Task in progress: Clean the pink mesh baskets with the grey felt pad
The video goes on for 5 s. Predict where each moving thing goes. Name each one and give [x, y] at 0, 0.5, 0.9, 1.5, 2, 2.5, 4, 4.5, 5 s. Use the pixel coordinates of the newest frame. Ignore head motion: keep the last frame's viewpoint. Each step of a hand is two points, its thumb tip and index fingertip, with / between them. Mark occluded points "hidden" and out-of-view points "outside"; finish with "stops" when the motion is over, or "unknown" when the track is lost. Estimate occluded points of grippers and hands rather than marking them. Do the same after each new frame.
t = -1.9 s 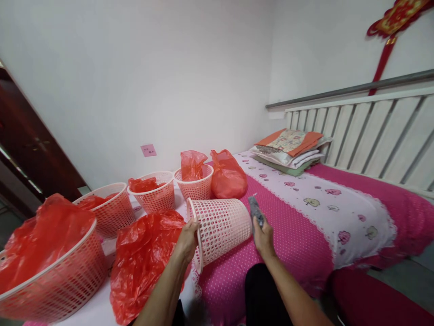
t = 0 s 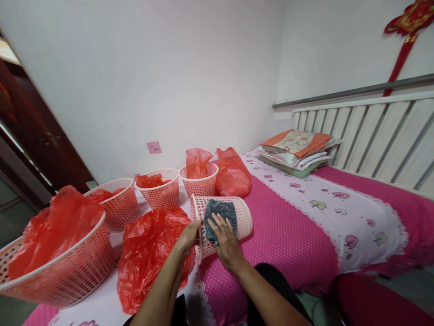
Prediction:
grey felt pad: [220, 220] [245, 213] [246, 224] [212, 228] [214, 222] [239, 213] [207, 214] [235, 210] [237, 227]
left hand: [205, 214]/[210, 224] [197, 210]/[204, 222] [195, 213]/[206, 217] [194, 212]/[206, 217] [196, 214]/[206, 218] [192, 212]/[201, 215] [192, 211]/[198, 213] [191, 213]/[200, 216] [196, 207]/[204, 210]
right hand: [215, 238]/[207, 219] [238, 222]/[237, 209] [241, 233]/[242, 218] [208, 250]/[196, 229] [213, 241]/[200, 221] [231, 226]/[228, 210] [200, 232]/[193, 213] [226, 219]/[225, 205] [230, 246]/[224, 225]

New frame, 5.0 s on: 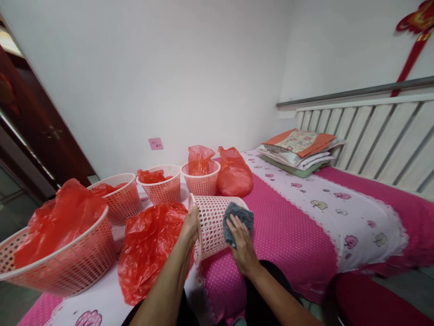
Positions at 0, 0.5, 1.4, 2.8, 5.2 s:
grey felt pad: [238, 224] [212, 219] [244, 219] [227, 255] [247, 262]
left hand: [198, 203]/[206, 207] [196, 206]/[203, 209] [201, 208]/[208, 211] [192, 207]/[201, 209] [189, 200]/[189, 215]
right hand: [231, 243]/[225, 222] [202, 236]/[196, 215] [241, 213]/[243, 201] [225, 277]/[214, 262] [252, 305]/[242, 283]

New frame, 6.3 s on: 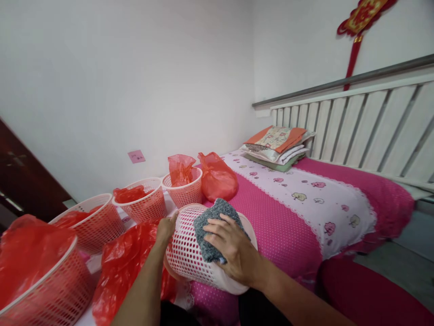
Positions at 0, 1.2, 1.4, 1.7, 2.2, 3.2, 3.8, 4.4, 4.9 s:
pink mesh basket: [207, 246] [207, 238] [205, 237] [204, 235] [206, 238] [204, 240] stops
grey felt pad: [218, 230] [256, 283] [266, 291] [278, 227] [239, 217] [241, 263] [265, 234] [240, 235] [240, 256]
left hand: [177, 211]/[177, 227] [170, 211]/[173, 225] stops
right hand: [208, 256]/[201, 238] [256, 253]/[251, 264] [263, 247]/[260, 258] [289, 216]/[280, 216] [236, 205]/[233, 197] [240, 273]/[237, 280] [273, 214]/[262, 222] [247, 227]/[236, 229] [244, 257]/[240, 256]

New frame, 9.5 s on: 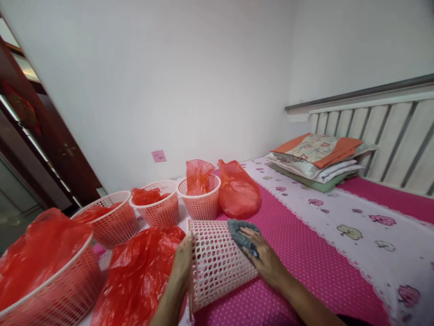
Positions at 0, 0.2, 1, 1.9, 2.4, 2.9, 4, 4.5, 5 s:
pink mesh basket: [220, 260] [224, 245] [219, 253] [224, 251] [224, 251] [224, 251] [226, 254] stops
grey felt pad: [244, 235] [271, 223] [251, 231] [222, 250] [222, 264] [227, 273] [270, 235] [264, 238] [254, 232]
left hand: [194, 229]/[200, 242] [197, 231]/[206, 237] [197, 236]/[206, 240] [204, 240]/[211, 240] [208, 238]/[218, 243] [217, 247]/[217, 248] [226, 288]/[232, 253] [231, 289]/[234, 259] [236, 293]/[236, 259]
right hand: [242, 246]/[238, 230] [273, 219]/[269, 227] [248, 232]/[247, 221] [221, 280]/[207, 251] [225, 299]/[205, 271] [230, 301]/[219, 292] [270, 224]/[266, 229] [261, 231]/[261, 229] [249, 239]/[247, 230]

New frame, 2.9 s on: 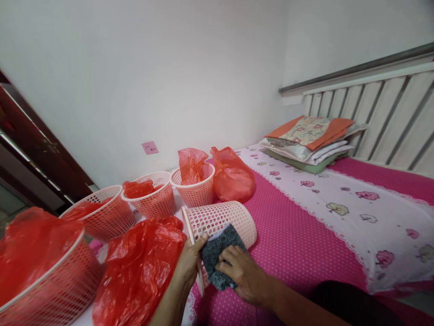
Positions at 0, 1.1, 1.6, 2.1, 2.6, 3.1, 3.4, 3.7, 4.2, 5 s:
grey felt pad: [223, 256] [263, 218] [258, 221] [247, 216] [232, 225] [222, 238] [222, 241] [221, 248] [230, 252] [252, 220]
left hand: [211, 233]/[212, 234] [222, 269]/[227, 238] [226, 270]/[229, 243] [231, 274]/[231, 242] [233, 276]/[234, 247] [226, 278]/[226, 258] unknown
right hand: [227, 281]/[215, 274] [263, 208]/[260, 212] [255, 215]/[255, 213] [243, 223]/[241, 214] [234, 246]/[221, 226] [229, 272]/[205, 248] [228, 273]/[206, 255] [231, 278]/[207, 266] [237, 284]/[218, 271] [254, 235]/[245, 221]

